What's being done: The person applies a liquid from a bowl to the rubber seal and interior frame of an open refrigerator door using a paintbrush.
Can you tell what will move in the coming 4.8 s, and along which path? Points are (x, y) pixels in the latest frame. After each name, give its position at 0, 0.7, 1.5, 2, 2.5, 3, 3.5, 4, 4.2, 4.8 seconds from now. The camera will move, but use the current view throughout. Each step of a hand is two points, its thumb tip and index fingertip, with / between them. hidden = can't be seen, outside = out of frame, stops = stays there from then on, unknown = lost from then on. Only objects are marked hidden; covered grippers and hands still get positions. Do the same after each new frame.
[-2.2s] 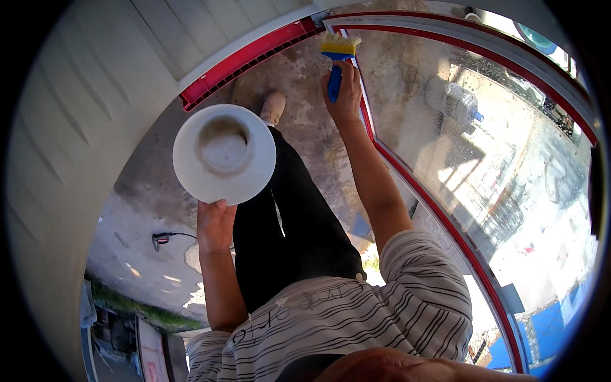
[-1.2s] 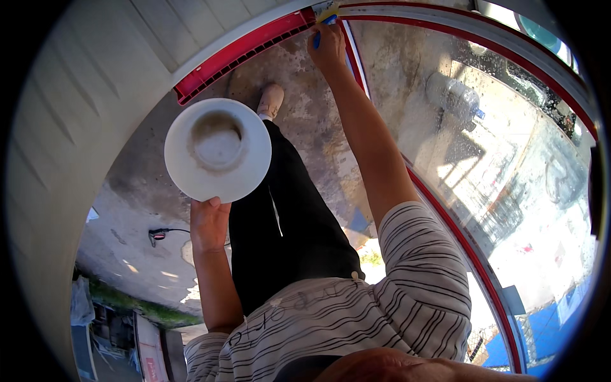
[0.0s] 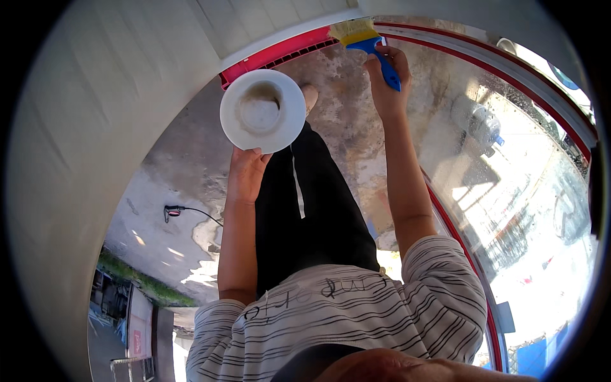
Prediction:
white plastic bowl: (263, 112) (336, 136) (432, 186) (456, 168) (460, 144) (468, 160) (470, 180) (464, 192) (458, 196) (440, 197)
blue and yellow paintbrush: (368, 48) (333, 170) (440, 229) (485, 212) (494, 200) hidden hidden hidden hidden hidden
left hand: (259, 148)/(253, 121) (287, 186)/(300, 145) (430, 240)/(441, 220) (488, 230)/(467, 196) (485, 217)/(491, 197) unknown
right hand: (370, 60)/(376, 51) (400, 203)/(394, 154) (439, 213)/(433, 186) (457, 202)/(451, 173) (457, 189)/(449, 161) (466, 206)/(457, 176) (468, 223)/(459, 193) (461, 234)/(454, 205) (457, 236)/(450, 208) (442, 236)/(436, 211)

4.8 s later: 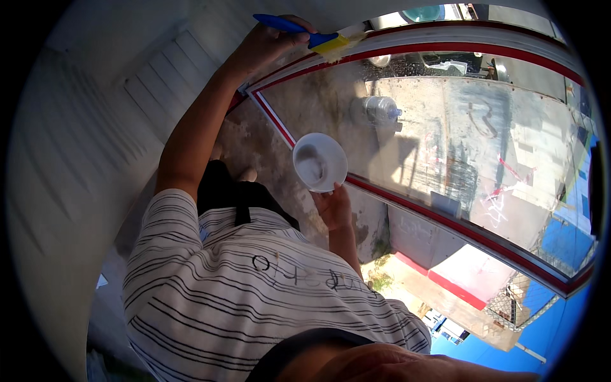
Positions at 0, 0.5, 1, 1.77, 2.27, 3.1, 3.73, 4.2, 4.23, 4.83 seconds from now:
white plastic bowl: (320, 162) (319, 163) (318, 160) (313, 163) (304, 170) (307, 169) (308, 168) stops
blue and yellow paintbrush: (307, 35) (316, 30) (314, 28) (266, 63) (264, 86) (266, 54) (264, 58) (261, 62) (262, 61) (273, 50)
left hand: (304, 39)/(309, 33) (313, 33)/(315, 27) (305, 28)/(310, 25) (267, 62)/(269, 60) (265, 82)/(267, 80) (262, 53)/(265, 47) (265, 51)/(265, 54) (263, 58)/(261, 60) (264, 57)/(263, 59) (275, 44)/(274, 47)
right hand: (336, 183)/(326, 173) (336, 183)/(325, 173) (336, 180)/(325, 171) (331, 182)/(320, 171) (323, 187)/(312, 177) (325, 188)/(315, 177) (326, 187)/(316, 176) (327, 183)/(316, 172) stops

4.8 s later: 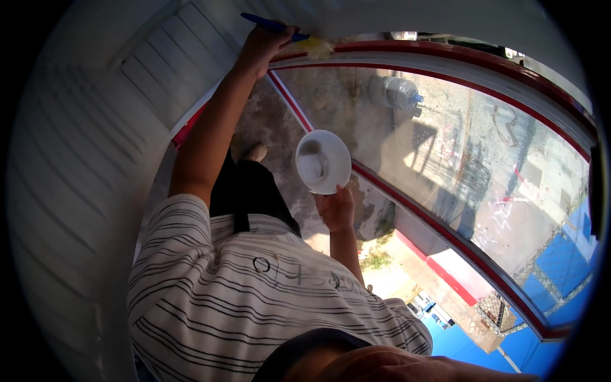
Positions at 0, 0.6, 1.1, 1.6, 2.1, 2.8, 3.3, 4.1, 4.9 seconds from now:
blue and yellow paintbrush: (289, 33) (351, 16) (283, 42) (269, 53) (263, 55) (255, 57) (251, 61) (263, 56) (317, 38)
left hand: (292, 28)/(291, 30) (353, 10)/(343, 5) (285, 37)/(281, 37) (269, 46)/(268, 49) (264, 51)/(259, 51) (260, 55)/(254, 55) (252, 58)/(249, 58) (263, 52)/(261, 51) (317, 37)/(307, 27)
right hand: (340, 186)/(329, 170) (342, 186)/(332, 170) (342, 185)/(332, 170) (334, 189)/(322, 176) (331, 177)/(320, 167) (325, 173)/(317, 163) (314, 180)/(315, 168) (321, 179)/(319, 169) (336, 173)/(323, 163)

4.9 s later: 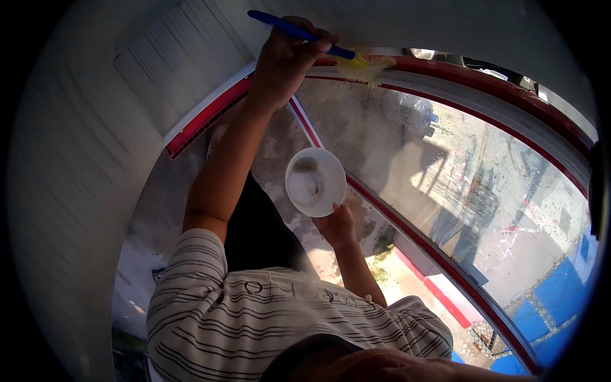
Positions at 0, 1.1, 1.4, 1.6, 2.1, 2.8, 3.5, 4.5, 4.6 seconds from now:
white plastic bowl: (316, 182) (336, 175) (346, 182) (354, 190) (353, 190) (365, 214) (361, 223) stops
right hand: (337, 205)/(324, 191) (343, 207)/(334, 187) (350, 216)/(342, 194) (354, 222)/(347, 198) (351, 221)/(346, 197) (362, 242)/(359, 220) (359, 246)/(356, 229) stops

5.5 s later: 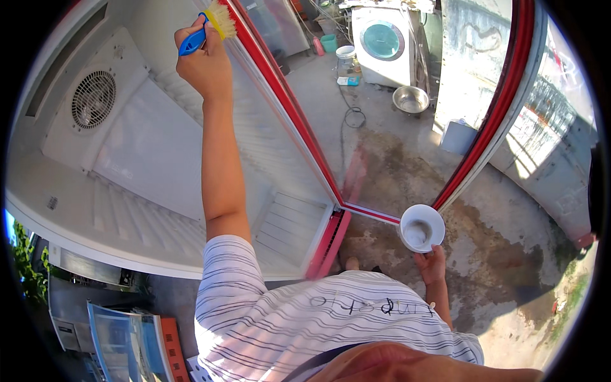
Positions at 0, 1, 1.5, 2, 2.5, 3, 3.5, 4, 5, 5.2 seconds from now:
white plastic bowl: (422, 228) (420, 225) (415, 230) (413, 233) (415, 234) (404, 227) (406, 222) (402, 221) (400, 209) (397, 209)
blue and yellow paintbrush: (205, 31) (236, 56) (213, 57) (202, 44) (294, 142) (356, 196) (392, 237) (394, 240) (420, 206) (411, 213)
left hand: (210, 26)/(205, 30) (241, 59)/(237, 59) (223, 55)/(219, 55) (216, 35)/(208, 37) (298, 144)/(295, 143) (357, 198)/(354, 193) (386, 242)/(387, 208) (375, 221)/(383, 230) (385, 211)/(389, 212) (382, 211)/(386, 210)
right hand: (434, 245)/(429, 239) (432, 241)/(426, 236) (428, 247)/(423, 242) (425, 250)/(420, 244) (427, 250)/(422, 246) (418, 243)/(418, 236) (419, 240)/(418, 232) (423, 233)/(414, 229) (424, 199)/(425, 200) (414, 205)/(417, 209)

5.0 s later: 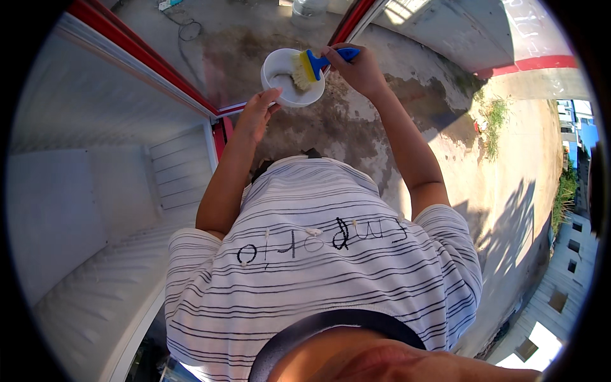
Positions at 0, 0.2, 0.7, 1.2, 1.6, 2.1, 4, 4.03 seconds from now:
white plastic bowl: (292, 78) (289, 79) (283, 80) (272, 53) (274, 48) (261, 44) (219, 34) (217, 34)
blue and yellow paintbrush: (321, 63) (311, 76) (292, 80) (312, 42) hidden hidden hidden hidden
left hand: (277, 88)/(279, 88) (273, 90)/(275, 87) (265, 90)/(272, 89) (256, 65)/(261, 64) (255, 56)/(264, 56) (245, 54)/(252, 56) (211, 46)/(214, 53) (211, 46)/(214, 53)
right hand: (323, 53)/(322, 55) (311, 65)/(315, 69) (299, 83)/(299, 77) (317, 36)/(320, 36) unknown

